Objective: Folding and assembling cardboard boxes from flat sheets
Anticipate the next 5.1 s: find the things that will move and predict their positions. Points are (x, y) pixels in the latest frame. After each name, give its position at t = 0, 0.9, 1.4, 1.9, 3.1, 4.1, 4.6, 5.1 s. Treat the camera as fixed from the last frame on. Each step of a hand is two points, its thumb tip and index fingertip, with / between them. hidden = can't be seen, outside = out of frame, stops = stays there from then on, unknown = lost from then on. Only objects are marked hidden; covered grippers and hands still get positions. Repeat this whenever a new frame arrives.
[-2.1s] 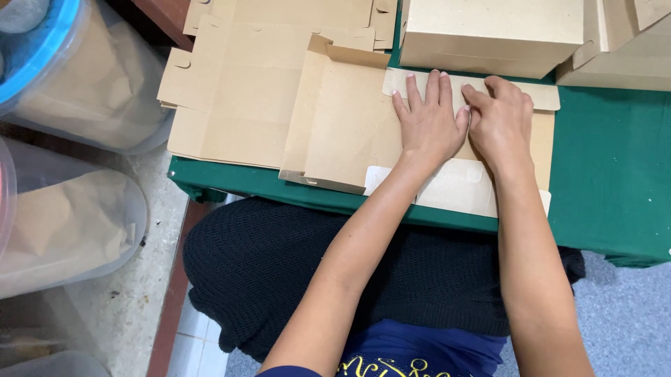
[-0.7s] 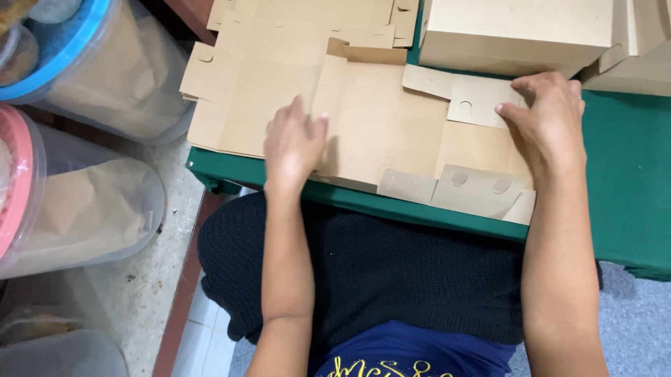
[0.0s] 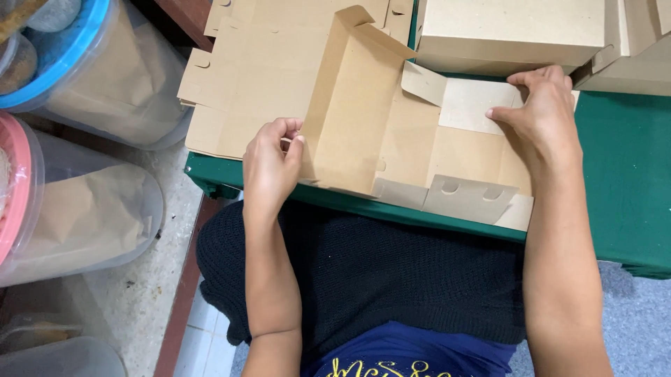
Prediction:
brown cardboard box with lid and locking tabs: (414, 131) (467, 101) (486, 89) (482, 92) (475, 106) (479, 110) stops
left hand: (295, 142)/(299, 129) outside unknown
right hand: (492, 116)/(512, 83) (519, 139)/(568, 138) (513, 149)/(547, 157) (503, 159)/(547, 157) (499, 191)/(503, 181) (566, 205)/(581, 157) (540, 252)/(570, 162) (565, 200)/(580, 171)

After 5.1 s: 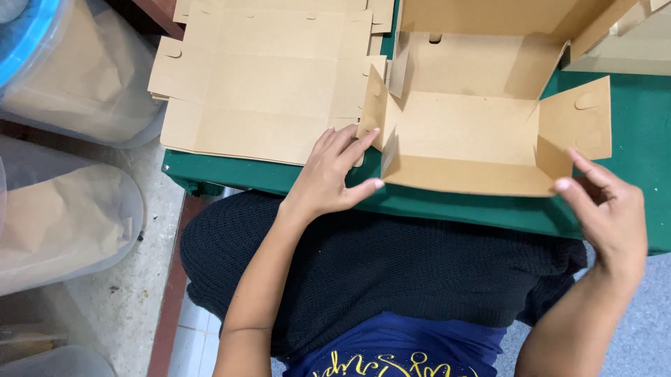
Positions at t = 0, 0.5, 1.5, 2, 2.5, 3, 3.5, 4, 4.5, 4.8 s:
brown cardboard box with lid and locking tabs: (474, 92) (475, 84) (476, 77) (477, 79) stops
left hand: (380, 180)/(375, 129) (383, 139)/(380, 125) (387, 152)/(380, 103) (388, 158)/(380, 103) (372, 145)/(372, 97) (364, 146)/(365, 99) (381, 139)/(371, 93) (385, 140)/(374, 94) (386, 139)/(375, 94) (385, 143)/(374, 100)
right hand: (559, 185)/(574, 155) (549, 164)/(559, 160) (547, 158)/(588, 116) (453, 164)/(471, 135) (397, 154)/(394, 144) (387, 159)/(399, 131) (388, 161)/(398, 135) (388, 142)/(400, 145) (406, 138)/(413, 164) (410, 141)/(404, 149)

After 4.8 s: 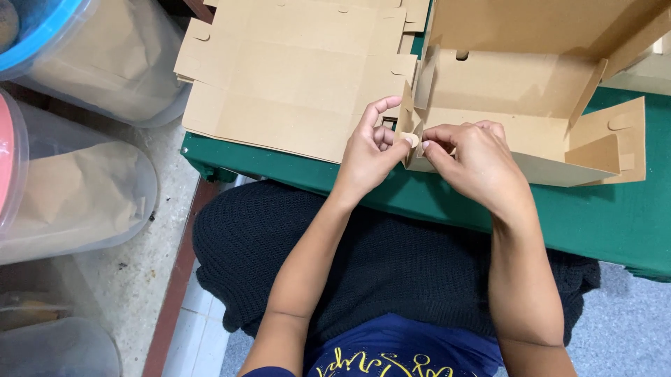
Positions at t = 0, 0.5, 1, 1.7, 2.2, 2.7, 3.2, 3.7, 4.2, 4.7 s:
left hand: (406, 144)/(399, 101) (411, 144)/(398, 100) (412, 144)/(403, 101) (410, 144)/(400, 98) (410, 143)/(399, 101) (409, 146)/(410, 104) (411, 140)/(412, 103) (418, 139)/(409, 100) (420, 117)/(410, 82) (414, 116)/(417, 82)
right hand: (433, 144)/(425, 152) (428, 146)/(425, 157) (432, 154)/(426, 155) (431, 157)/(423, 156) (423, 153)/(420, 139) (424, 138)/(412, 137) (422, 146)/(426, 108) (432, 143)/(431, 106) (462, 84)/(452, 70) (436, 53)/(430, 48)

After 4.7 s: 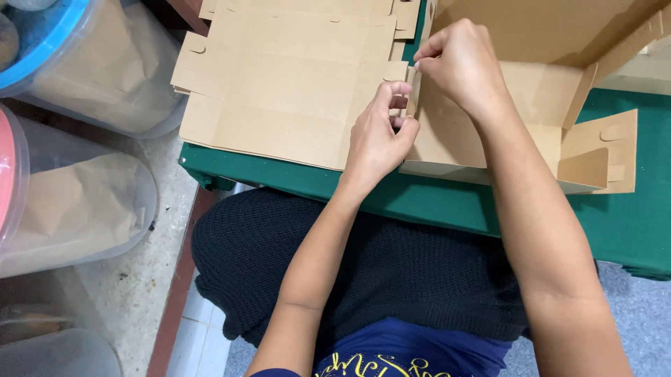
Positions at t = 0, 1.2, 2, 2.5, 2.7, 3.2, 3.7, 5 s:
brown cardboard box with lid and locking tabs: (505, 96) (511, 98) (515, 97) (515, 97) (517, 97) (519, 98) (519, 100) (508, 81)
left hand: (407, 125)/(409, 91) (402, 116)/(405, 93) (409, 109)/(400, 87) (400, 100)/(405, 83) (400, 99)/(404, 82) (418, 102)/(410, 105) (407, 105)/(405, 89) (525, 146)/(540, 133)
right hand: (428, 63)/(422, 57) (437, 112)/(427, 101) (427, 112)/(421, 106) (422, 105)/(422, 110) (423, 104)/(423, 118) (427, 106)/(422, 122) (420, 113)/(431, 118) (632, 136)/(625, 150)

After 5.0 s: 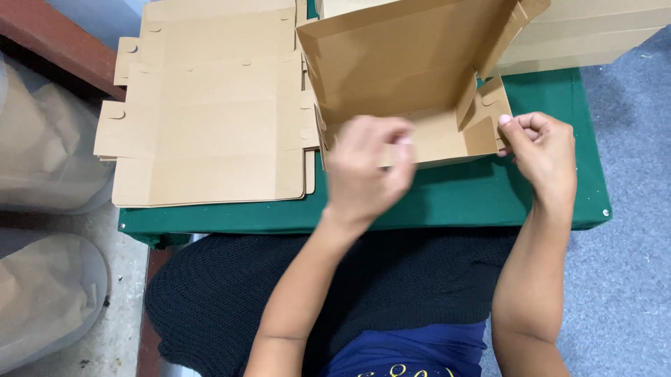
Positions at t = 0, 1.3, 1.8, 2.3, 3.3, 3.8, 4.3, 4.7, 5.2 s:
left hand: (399, 141)/(402, 128) (475, 156)/(479, 112) (478, 157)/(480, 118) (482, 129)/(490, 132) (472, 124)/(475, 123) (476, 126)/(478, 126) (475, 123)/(476, 123) (474, 124)/(476, 121) (479, 130)/(477, 107)
right hand: (506, 120)/(505, 133) (498, 131)/(494, 140) (494, 135)/(491, 142) (496, 132)/(493, 137) (494, 134)/(494, 138) (497, 134)/(502, 146) (497, 127)/(495, 133) (510, 123)/(507, 125) (506, 119)/(499, 120)

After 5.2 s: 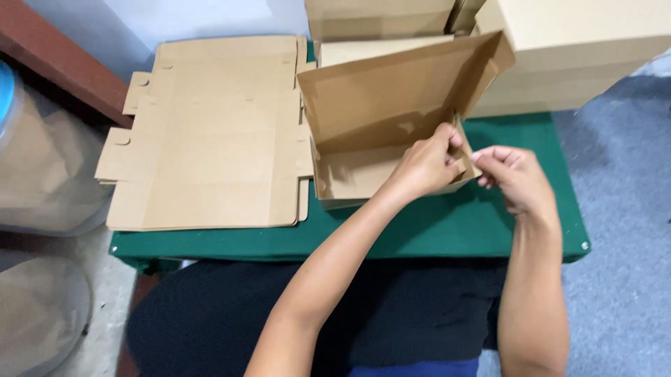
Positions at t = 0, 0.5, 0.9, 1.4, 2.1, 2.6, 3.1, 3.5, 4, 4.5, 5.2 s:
brown cardboard box with lid and locking tabs: (390, 128) (383, 139) (399, 134) (401, 139) (399, 137) (398, 138) (399, 137) (399, 137) (400, 138) (400, 133) (398, 132)
left hand: (455, 168)/(453, 148) (455, 180)/(455, 184) (452, 135)/(453, 144) (455, 140)/(454, 140) (458, 145)/(458, 132) (457, 144)/(459, 127) (453, 144)/(457, 126) (452, 145)/(457, 126) (454, 146)/(460, 127) (453, 147)/(460, 125) (455, 144)/(459, 131)
right hand: (480, 160)/(474, 161) (469, 162)/(468, 158) (472, 138)/(472, 139) (484, 142)/(476, 149) (471, 142)/(473, 145) (470, 139)/(471, 144) (471, 137)/(470, 137) (467, 138)/(469, 141) (464, 138)/(465, 138) (472, 134)/(473, 139) (470, 134)/(471, 134)

